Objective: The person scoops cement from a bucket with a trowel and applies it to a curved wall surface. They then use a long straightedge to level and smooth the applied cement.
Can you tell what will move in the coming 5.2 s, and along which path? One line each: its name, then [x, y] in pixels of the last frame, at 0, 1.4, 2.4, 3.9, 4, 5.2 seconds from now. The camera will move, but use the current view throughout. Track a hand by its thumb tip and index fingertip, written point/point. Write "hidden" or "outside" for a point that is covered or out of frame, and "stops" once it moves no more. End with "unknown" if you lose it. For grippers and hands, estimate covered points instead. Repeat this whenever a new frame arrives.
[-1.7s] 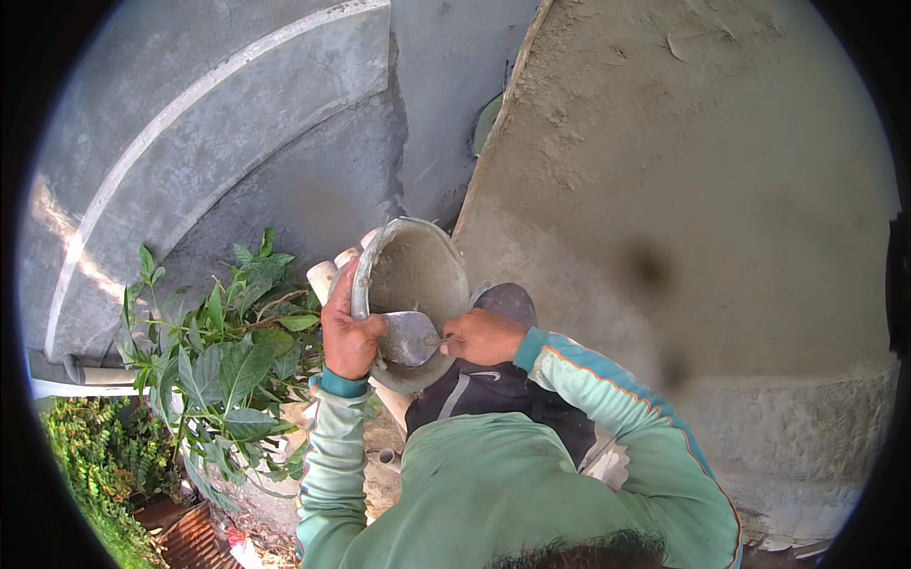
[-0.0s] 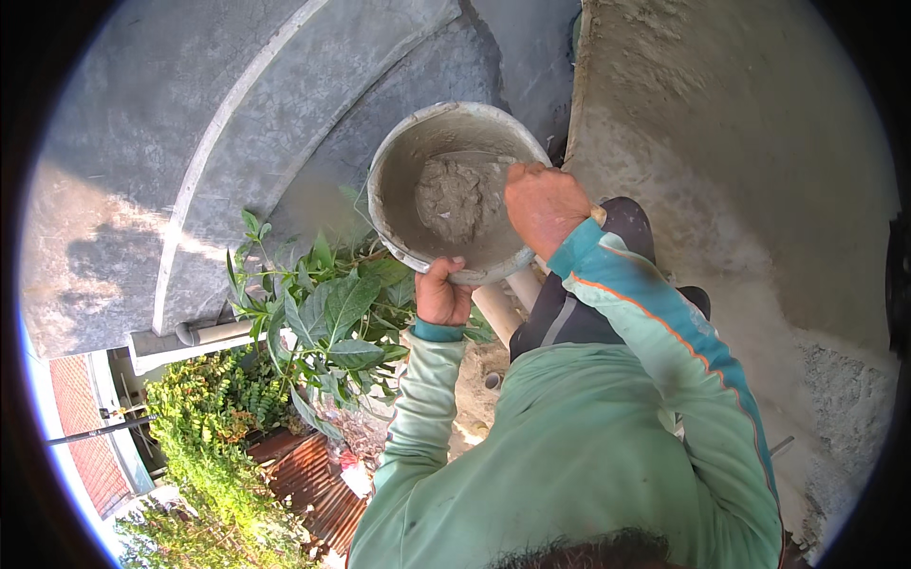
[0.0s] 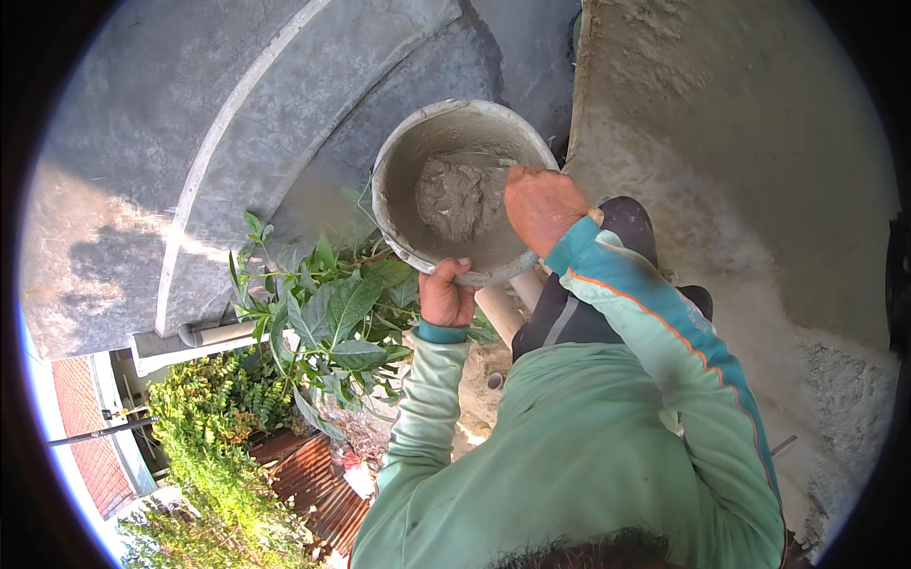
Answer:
grey cement bucket: [465, 192] [531, 184] [444, 248] [691, 234] [693, 236] [694, 212]
wooden-handled trowel: [505, 166] [566, 236] [675, 168] [700, 271] [703, 271] [720, 200]
left hand: [461, 263]/[455, 239] [517, 254]/[483, 204] [452, 316]/[432, 288] [656, 264]/[661, 239] [658, 264]/[663, 239] [670, 252]/[646, 199]
right hand: [525, 193]/[529, 186] [581, 244]/[593, 259] [695, 169]/[700, 182] [725, 510]/[715, 516] [782, 477]/[767, 489] [727, 233]/[733, 224]

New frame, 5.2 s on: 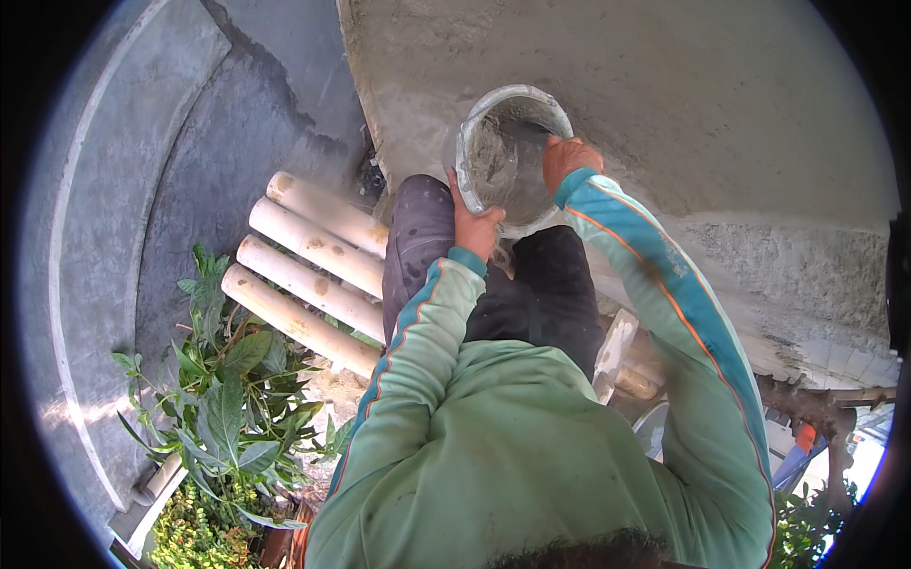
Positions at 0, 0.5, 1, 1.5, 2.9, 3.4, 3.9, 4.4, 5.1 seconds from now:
grey cement bucket: [512, 161] [522, 162] [512, 161] [516, 160] [525, 157] [399, 149] [288, 326] [396, 169] [357, 209]
wooden-handled trowel: [541, 135] [543, 198] [531, 157] [531, 185] [539, 202] [447, 158] outside [471, 102] [397, 199]
left hand: [501, 214]/[453, 168] [496, 216]/[486, 184] [497, 208]/[487, 184] [498, 207]/[485, 185] [507, 217]/[459, 160] [413, 224]/[379, 201] [328, 387]/[299, 367] [419, 246]/[325, 204] [376, 284]/[346, 254]
right hand: [560, 167]/[564, 154] [549, 217]/[556, 213] [543, 188]/[554, 181] [552, 200]/[554, 193] [552, 211]/[559, 216] [477, 185]/[497, 174] outside [486, 144]/[497, 123] [429, 222]/[448, 199]

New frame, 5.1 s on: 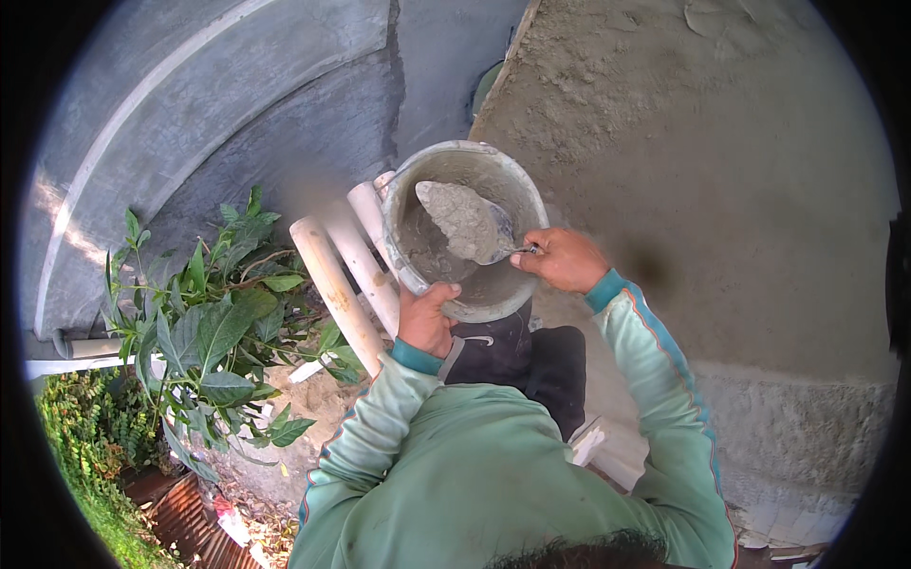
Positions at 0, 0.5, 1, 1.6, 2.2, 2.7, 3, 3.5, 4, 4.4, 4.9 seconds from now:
grey cement bucket: [464, 230] [383, 264] [486, 203] [498, 210] [423, 237] [442, 218] [516, 207] [525, 208] [484, 218] [390, 256] [430, 225]
wooden-handled trowel: [498, 239] [726, 80] [547, 177] [496, 255] [500, 266] [686, 138] [549, 203] [553, 229] [500, 251] [518, 243] [559, 191]
left hand: [450, 292]/[432, 260] [382, 324]/[370, 298] [468, 269]/[424, 210] [466, 275]/[434, 202] [411, 300]/[393, 266] [436, 275]/[413, 244] [497, 268]/[450, 208] [471, 271]/[454, 188] [457, 278]/[435, 236] [386, 322]/[362, 288] [420, 287]/[392, 248]
right hand: [516, 265]/[529, 258] [728, 97]/[733, 118] [564, 223]/[571, 205] [515, 275]/[522, 273] [537, 272]/[544, 271] [702, 158]/[709, 171] [564, 245]/[567, 234] [564, 264]/[566, 257] [509, 275]/[517, 272] [553, 217]/[565, 231] [588, 215]/[595, 205]

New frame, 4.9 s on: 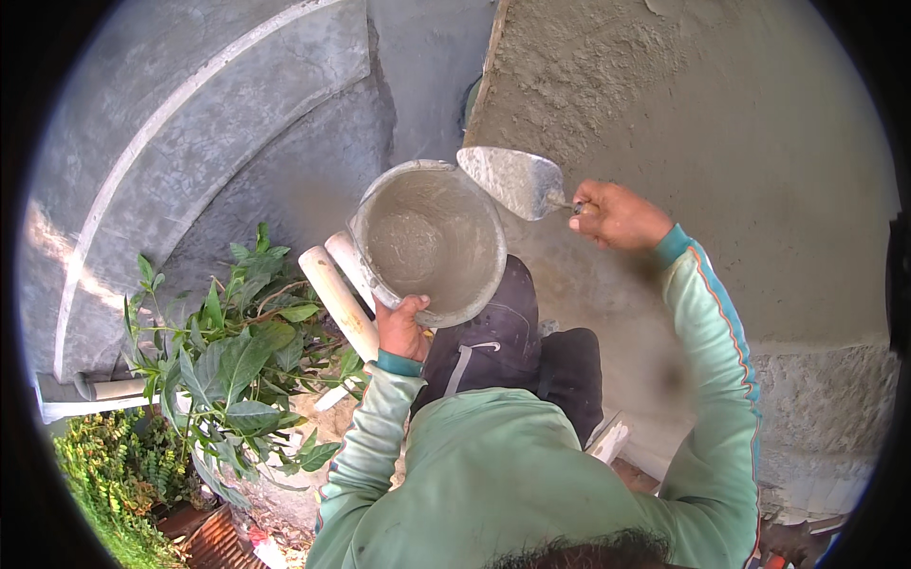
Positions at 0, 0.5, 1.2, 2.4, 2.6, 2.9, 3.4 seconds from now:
grey cement bucket: [428, 243] [451, 226] [448, 214] [369, 277] [352, 293] [371, 278] [441, 229]
wooden-handled trowel: [547, 196] [502, 199] [494, 194] [438, 293] [590, 130] [633, 112] [479, 263]
left hand: [425, 304]/[395, 269] [430, 294]/[407, 249] [428, 280]/[405, 239] [366, 343]/[344, 315] [352, 360]/[328, 332] [376, 339]/[347, 309] [423, 296]/[384, 237]
right hand: [576, 216]/[583, 204] [507, 241]/[510, 231] [496, 243]/[500, 231] [482, 300]/[488, 299] [604, 131]/[613, 143] [652, 128]/[654, 139] [501, 275]/[500, 263]

